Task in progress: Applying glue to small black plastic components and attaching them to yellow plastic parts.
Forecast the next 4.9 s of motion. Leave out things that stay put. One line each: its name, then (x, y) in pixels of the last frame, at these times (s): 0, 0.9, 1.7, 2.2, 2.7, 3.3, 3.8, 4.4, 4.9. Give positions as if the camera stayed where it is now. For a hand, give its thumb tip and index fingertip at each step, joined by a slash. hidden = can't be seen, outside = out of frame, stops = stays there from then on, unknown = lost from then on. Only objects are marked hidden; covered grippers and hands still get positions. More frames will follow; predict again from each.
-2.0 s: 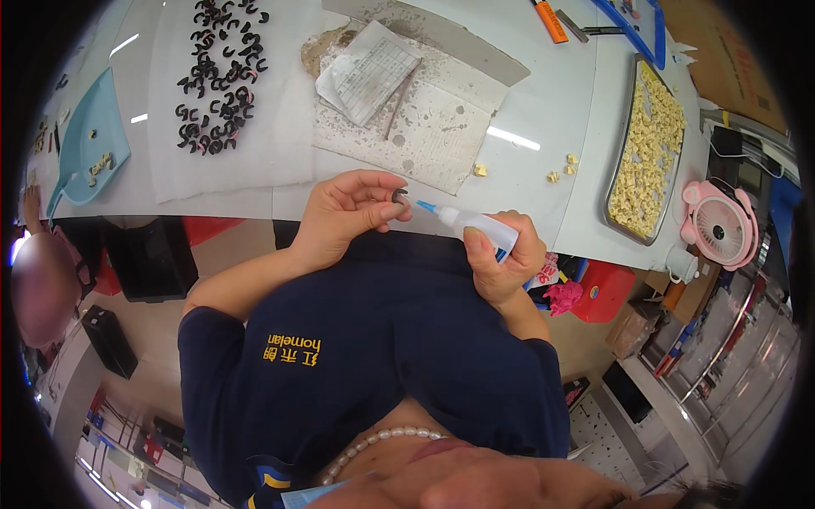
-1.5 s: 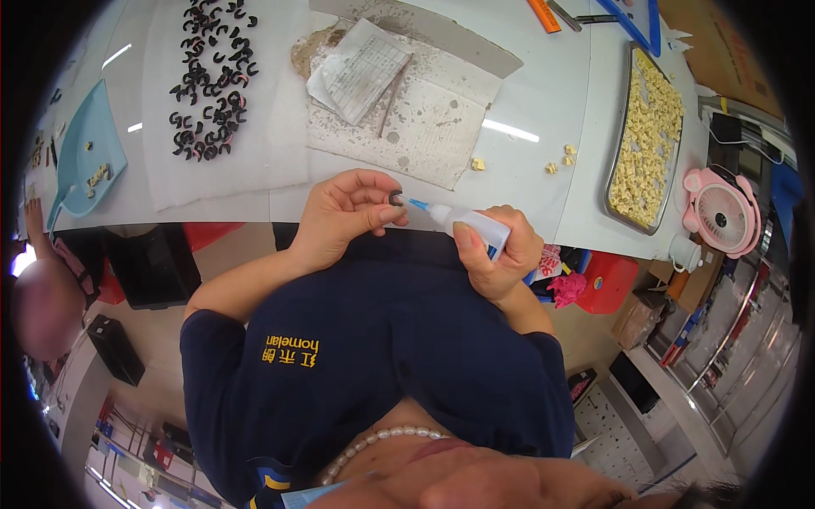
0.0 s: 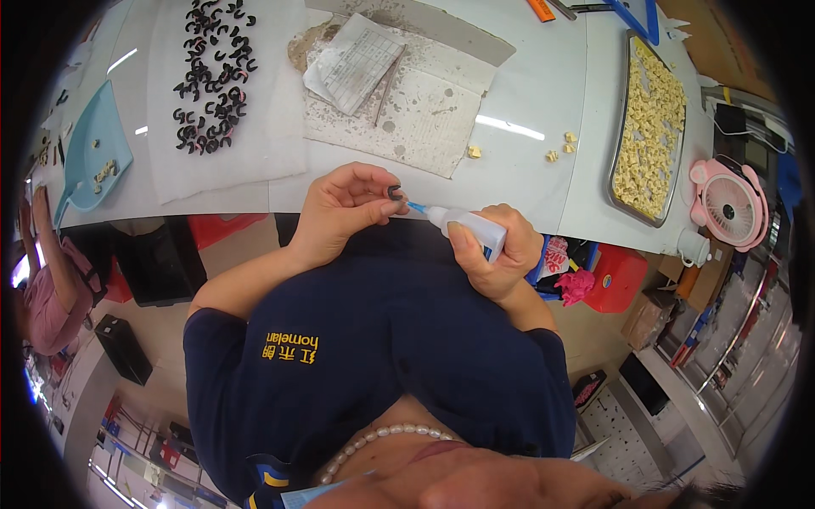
white glue bottle with blue nozzle: (470, 228) (429, 67) stops
black curved plastic piece: (393, 192) (373, 180) (408, 187) (399, 187) (400, 222) (427, 204) (421, 188) (425, 189) (428, 180)
small yellow plastic part: (474, 151) (474, 151) (427, 192) (400, 189) (409, 224) (436, 201) (429, 187) (432, 185) (436, 178)
left hand: (389, 205)/(390, 180) (369, 196)/(372, 169) (399, 198)/(409, 177) (386, 192)/(399, 180) (395, 234)/(407, 206) (426, 212)/(435, 191) (427, 204)/(438, 166) (425, 198)/(441, 168) (427, 186)/(440, 165)
right hand: (449, 227)/(470, 219) (481, 113)/(496, 92) (431, 196)/(418, 170) (408, 195)/(392, 170) (414, 227)/(413, 206) (435, 209)/(449, 184) (441, 196)/(440, 181) (440, 195)/(442, 184) (448, 183)/(446, 170)

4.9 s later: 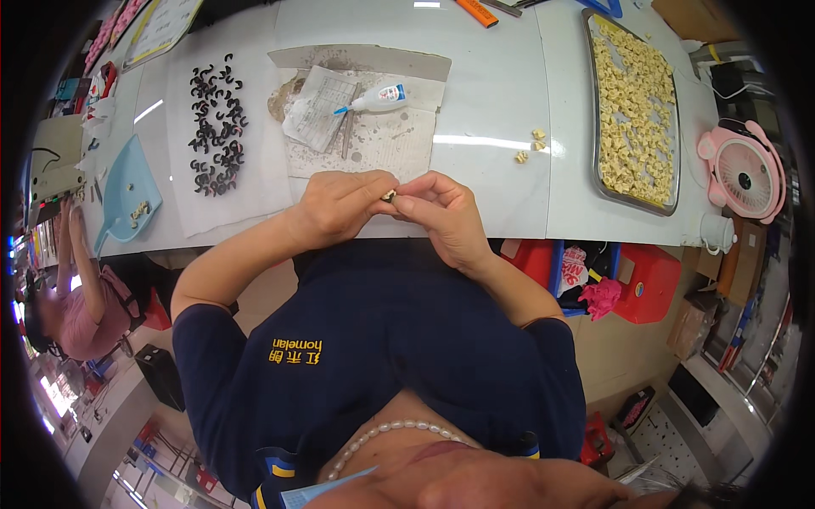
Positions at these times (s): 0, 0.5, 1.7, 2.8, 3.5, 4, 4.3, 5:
white glue bottle with blue nozzle: (379, 98) (379, 98) (377, 97) (429, 219) (426, 220) (423, 229) (427, 229) (375, 133)
black curved plastic piece: (387, 199) (368, 197) hidden (348, 211) (350, 214) (347, 212) (346, 213) hidden
small yellow plastic part: (390, 195) (370, 194) hidden (340, 213) (342, 214) (339, 213) (339, 214) (308, 205)
black curved plastic piece: hidden hidden hidden (369, 204) (373, 207) (370, 206) (369, 207) (336, 196)
left hand: (388, 204)/(392, 183) (355, 185)/(391, 200) (245, 120)/(241, 112) (370, 216)/(373, 191) (372, 219)/(376, 195) (372, 218)/(374, 193) (371, 220)/(373, 194) (337, 207)/(340, 182)
right hand: (405, 199)/(404, 187) (381, 213)/(393, 163) (392, 106)/(396, 78) (415, 225)/(434, 214) (414, 224)/(433, 213) (410, 233)/(428, 224) (414, 232)/(434, 225) (479, 149)/(487, 132)

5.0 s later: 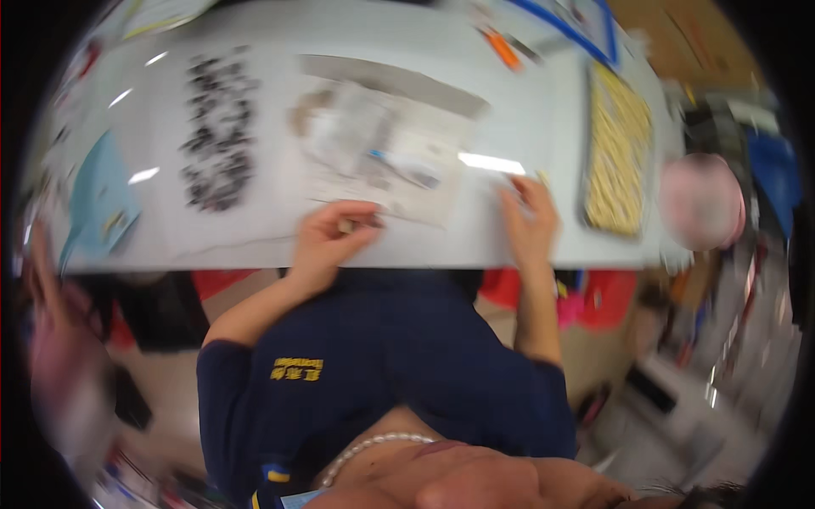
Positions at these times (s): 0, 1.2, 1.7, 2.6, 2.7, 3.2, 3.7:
small yellow plastic part: (345, 227) hidden hidden hidden hidden hidden (147, 156)
black curved plastic piece: (374, 221) (418, 240) (429, 262) (464, 235) (455, 236) hidden hidden
small yellow plastic part: hidden (427, 243) (436, 264) (472, 234) (462, 236) hidden hidden
left hand: (374, 232)/(379, 208) (404, 238)/(420, 226) (411, 259)/(419, 242) (432, 221)/(448, 226) (425, 221)/(440, 229) (205, 158)/(221, 148) (202, 112)/(199, 108)
right hand: (506, 193)/(514, 179) (418, 244)/(416, 214) (420, 268)/(433, 249) (444, 238)/(478, 207) (442, 237)/(471, 208) (435, 212)/(468, 158) (457, 198)/(469, 171)

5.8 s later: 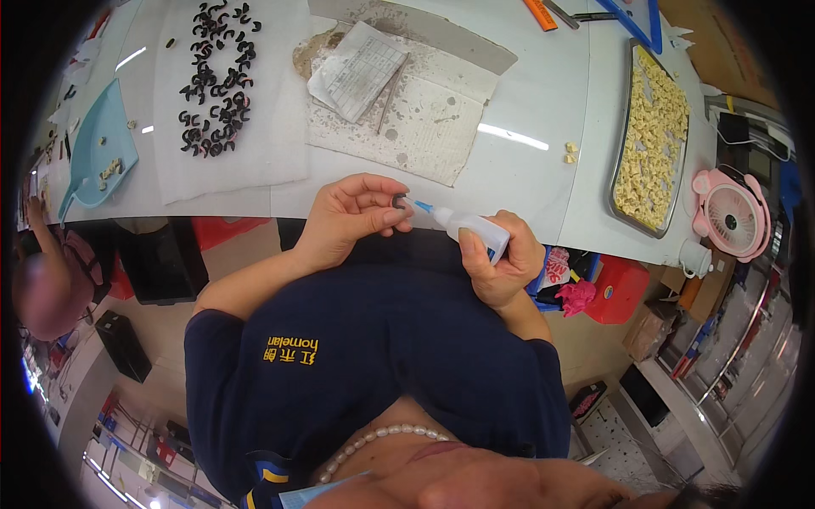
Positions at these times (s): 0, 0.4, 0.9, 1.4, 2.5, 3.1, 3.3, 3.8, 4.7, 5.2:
white glue bottle with blue nozzle: (475, 230) (475, 241) (480, 214) (441, 99) stops
black curved plastic piece: (399, 200) (401, 200) (395, 195) (383, 182) (400, 194) (422, 203) (439, 199) (445, 193) (232, 113) (174, 101)
small yellow plastic part: (570, 148) (570, 148) (570, 148) hidden (406, 193) (427, 207) (445, 203) (449, 192) hidden hidden
left hand: (392, 212)/(402, 188) (396, 213)/(403, 187) (390, 209)/(395, 183) (379, 196)/(384, 169) (392, 192)/(408, 183) (414, 206)/(425, 193) (427, 202)/(442, 194) (429, 177)/(448, 193) (168, 106)/(164, 97) (189, 86)/(187, 77)
right hand: (457, 232)/(476, 223) (456, 241)/(477, 233) (467, 210)/(484, 198) (525, 133)/(543, 123) (403, 206)/(404, 173) (412, 224)/(436, 200) (419, 217)/(448, 190) (447, 204)/(484, 178) (447, 169)/(470, 133) (463, 134)/(476, 107)

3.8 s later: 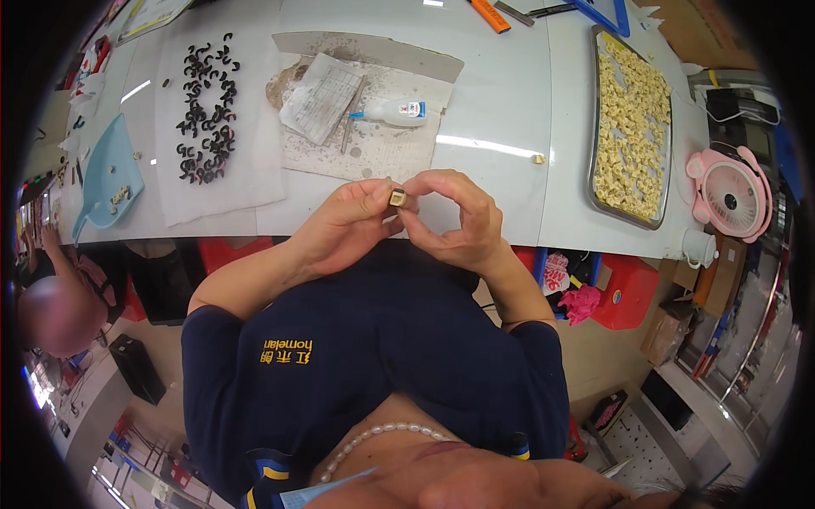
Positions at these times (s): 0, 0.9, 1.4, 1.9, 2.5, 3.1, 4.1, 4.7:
white glue bottle with blue nozzle: (396, 113) (396, 113) (396, 113) (405, 122) (447, 222) (428, 235) (441, 243) (435, 242)
black curved plastic piece: (395, 199) (219, 144) (173, 134) stops
small yellow plastic part: (397, 197) hidden hidden (166, 127) stops
black curved plastic piece: hidden hidden (191, 119) (251, 147) (370, 208) hidden (371, 214) (367, 212)
left hand: (381, 185)/(405, 200) (168, 140)/(164, 132) (185, 122)/(183, 114) (278, 164)/(284, 143) (363, 218)/(371, 197) unknown
right hand: (406, 210)/(427, 179) (405, 178)/(420, 141) (419, 143)/(428, 116) (410, 136)/(423, 107) (438, 225)/(452, 216) (413, 238)/(432, 230) (426, 243)/(445, 240) (421, 245)/(442, 241)

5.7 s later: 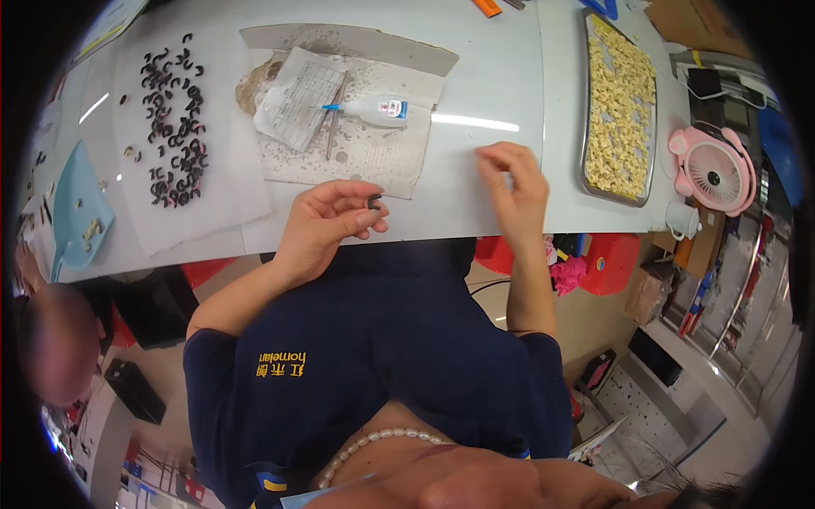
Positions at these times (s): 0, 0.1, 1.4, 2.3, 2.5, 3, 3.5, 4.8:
black curved plastic piece: (373, 201) (378, 201) (392, 238) (419, 210) (422, 208) hidden hidden hidden
small yellow plastic part: (459, 169) (453, 171) (400, 243) (437, 214) (430, 213) hidden hidden hidden
left hand: (364, 215)/(373, 189) (371, 214)/(381, 188) (381, 245)/(391, 224) (409, 198)/(430, 205) (404, 195)/(427, 211) (128, 143)/(121, 137) (118, 120)/(117, 116) (184, 175)/(156, 138)
right hand: (493, 164)/(495, 149) (457, 185)/(458, 170) (392, 253)/(396, 225) (427, 214)/(454, 183) (423, 209)/(452, 181) (419, 192)/(433, 157) (401, 183)/(403, 164) (377, 194)/(376, 178)

